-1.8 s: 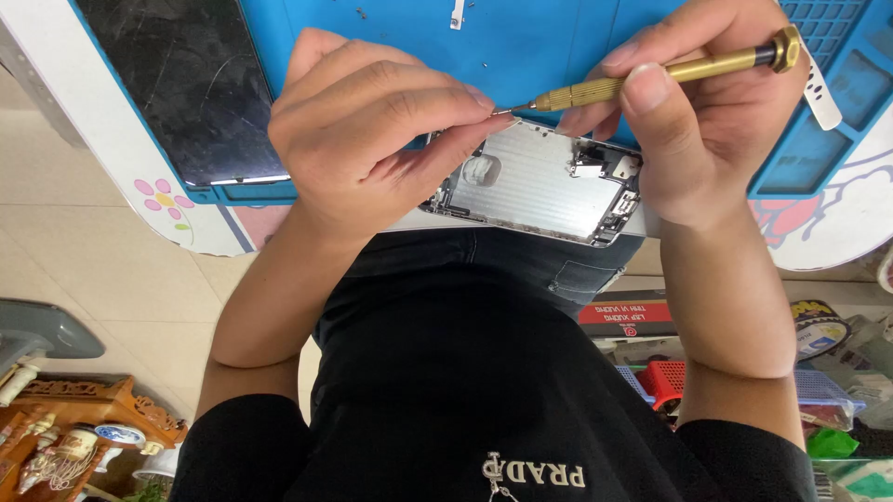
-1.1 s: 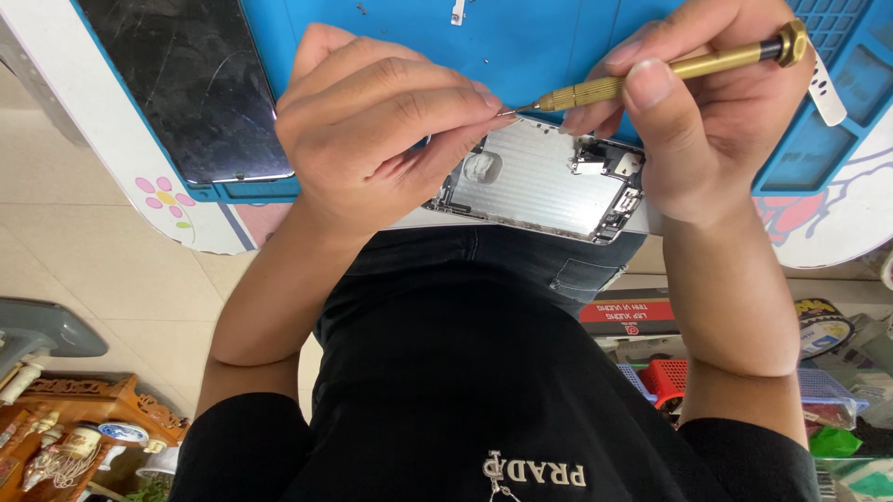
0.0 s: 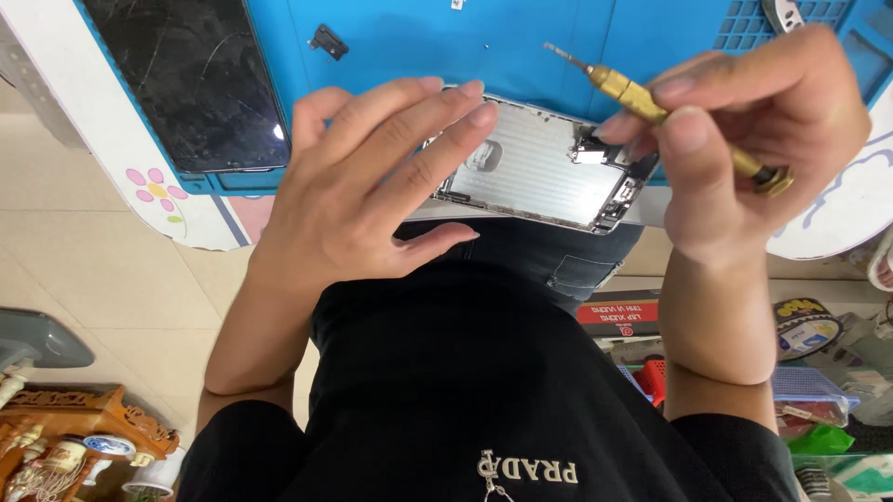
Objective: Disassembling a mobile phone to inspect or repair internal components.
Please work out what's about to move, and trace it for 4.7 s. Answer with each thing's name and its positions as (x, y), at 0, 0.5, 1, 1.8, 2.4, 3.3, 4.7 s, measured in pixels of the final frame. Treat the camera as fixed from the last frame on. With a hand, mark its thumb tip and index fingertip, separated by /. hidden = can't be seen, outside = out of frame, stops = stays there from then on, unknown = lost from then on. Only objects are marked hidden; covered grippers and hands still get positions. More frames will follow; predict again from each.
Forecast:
gold precision screwdriver: (673, 121) (646, 158) (697, 139) (653, 134) (642, 132) (654, 137) (654, 162)
left hand: (476, 240)/(485, 114) (483, 244)/(474, 86) (503, 240)/(471, 99) (506, 231)/(465, 106) (506, 214)/(467, 98) (513, 214)/(470, 94) (497, 211)/(461, 98)
right hand: (688, 104)/(701, 98) (612, 152)/(629, 125) (641, 149)/(642, 115) (574, 130)/(577, 109) (566, 138)/(568, 110) (580, 143)/(578, 110) (564, 143)/(561, 133)

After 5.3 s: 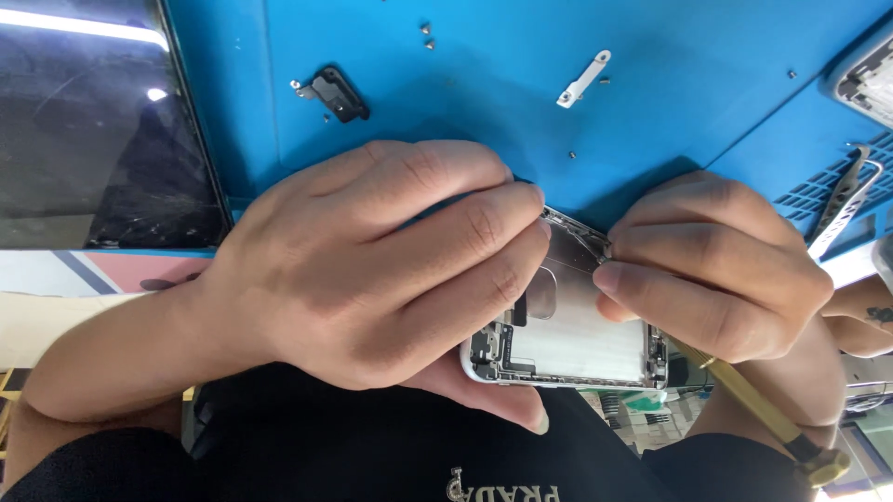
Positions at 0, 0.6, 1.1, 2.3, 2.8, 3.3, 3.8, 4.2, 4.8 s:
gold precision screwdriver: (712, 363) (701, 354) (701, 376) (652, 411) (622, 372) (629, 428) (648, 398) (671, 407) (652, 380)
open silver phone housing: (569, 300) (568, 292) (572, 301) (580, 347) (578, 354) (591, 351) (602, 362) (608, 353) (610, 352)
left hand: (544, 399)/(507, 224) (497, 374)/(496, 214) (518, 408)/(508, 227) (533, 426)/(509, 281) (524, 406)/(524, 304) (528, 392)/(514, 306) (537, 379)/(522, 311) (541, 371)/(542, 306) (538, 367)/(545, 308)
right hand: (575, 297)/(609, 266) (577, 290)/(612, 266) (580, 297)/(610, 272) (601, 341)/(591, 309) (561, 403)/(605, 322) (615, 385)/(646, 495) (689, 435)/(679, 440) (684, 431)/(694, 425) (716, 429)/(722, 441)

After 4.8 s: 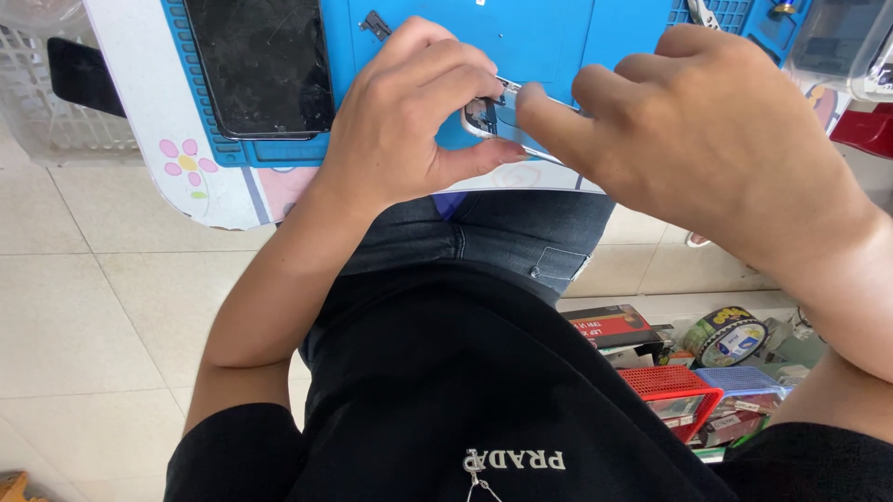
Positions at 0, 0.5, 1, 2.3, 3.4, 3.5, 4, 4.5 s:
gold precision screwdriver: (550, 107) (539, 102) (636, 96) (623, 97) (612, 101) stops
left hand: (511, 160)/(488, 98) (510, 154)/(486, 90) (505, 161)/(485, 90) (523, 108)/(526, 83) (516, 92)/(513, 95) stops
right hand: (594, 119)/(586, 108) (597, 118)/(604, 114) (626, 100)/(635, 83) (607, 95)/(625, 80) (591, 105)/(611, 93) stops

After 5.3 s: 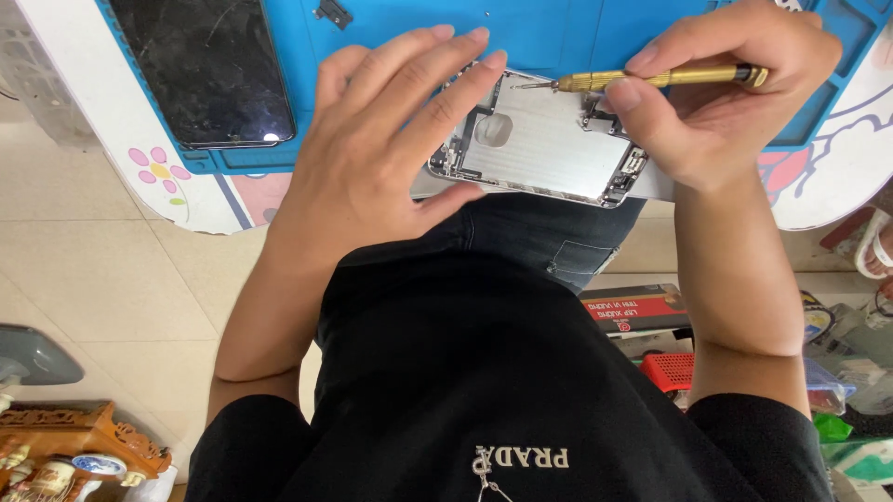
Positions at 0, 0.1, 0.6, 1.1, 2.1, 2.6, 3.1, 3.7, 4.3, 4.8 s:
gold precision screwdriver: (642, 79) (639, 83) (659, 70) (632, 78) (644, 74) (613, 137) (608, 143) (600, 154) (555, 129) (580, 164)
open silver phone housing: (539, 135) (541, 137) (546, 142) (560, 140) (551, 137) (553, 141) (553, 137) (551, 144) (552, 150) (557, 150)
left hand: (470, 200)/(487, 77) (473, 196)/(487, 80) (500, 217)/(470, 107) (514, 215)/(485, 102) (519, 184)/(497, 91) (524, 185)/(507, 84) (515, 187)/(505, 81) (514, 187)/(506, 85) (519, 186)/(502, 99) (521, 186)/(501, 100)
right hand: (623, 84)/(649, 69) (613, 91)/(638, 70) (667, 95)/(671, 47) (604, 116)/(597, 80) (608, 112)/(620, 58) (573, 179)/(571, 125) (570, 183)/(571, 129) (553, 188)/(564, 147) (574, 154)/(543, 135) (612, 168)/(576, 179)

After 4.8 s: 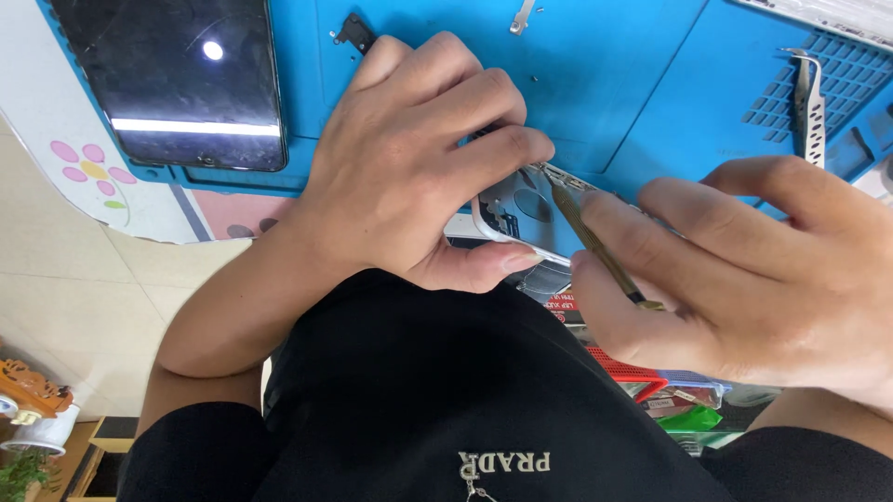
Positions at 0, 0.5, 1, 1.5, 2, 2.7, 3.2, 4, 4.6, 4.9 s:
gold precision screwdriver: (597, 244) (594, 225) (579, 210) (578, 205) (570, 201) (580, 199) (577, 249) (574, 248) (576, 249) (583, 251)
left hand: (528, 261)/(522, 151) (519, 262)/(519, 160) (525, 259)/(514, 160) (526, 256)/(516, 174) (526, 244)/(514, 174) (536, 253)/(538, 155) (542, 278)/(548, 152) (539, 284)/(551, 155) (536, 285)/(539, 155) (537, 284)/(540, 152)
right hand: (632, 256)/(590, 263) (630, 239)/(628, 247) (626, 286)/(604, 240) (649, 271)/(654, 258) (626, 266)/(634, 241) (655, 297)/(645, 262) (619, 303)/(588, 253) (625, 323)/(599, 265) (566, 294)/(606, 254) (585, 297)/(620, 259)

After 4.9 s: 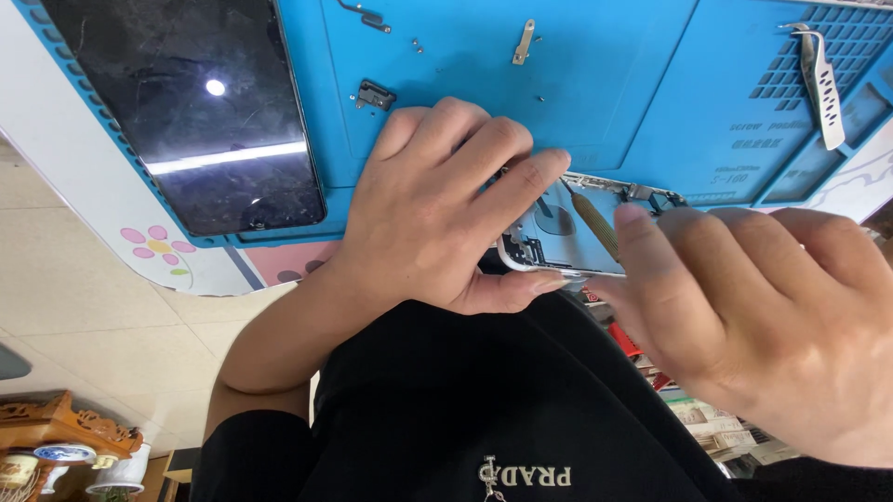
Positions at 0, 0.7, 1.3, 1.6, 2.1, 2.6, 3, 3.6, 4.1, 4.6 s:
gold precision screwdriver: (610, 243) (597, 239) (601, 254) (637, 255) (732, 193) (673, 179) (674, 176) (669, 180) (677, 172) (813, 176)
open silver phone housing: (596, 229) (591, 224) (594, 234) (607, 236) (621, 244) (593, 233) (592, 230) (599, 232) (604, 232) (618, 255)
left hand: (568, 282)/(554, 156) (568, 281)/(547, 156) (556, 286)/(552, 167) (575, 289)/(566, 163) (557, 301)/(564, 182) (509, 268)/(552, 208) (580, 200)/(604, 173) (572, 193)/(607, 184) (553, 276)/(605, 169) (537, 281)/(591, 218)
right hand: (618, 287)/(648, 246) (627, 280)/(621, 243) (604, 275)/(640, 264) (643, 273)/(675, 264) (766, 207)/(791, 200) (707, 189)/(697, 185) (704, 186)/(700, 183) (701, 188)/(695, 188) (712, 184)/(709, 178) (810, 218)/(825, 146)

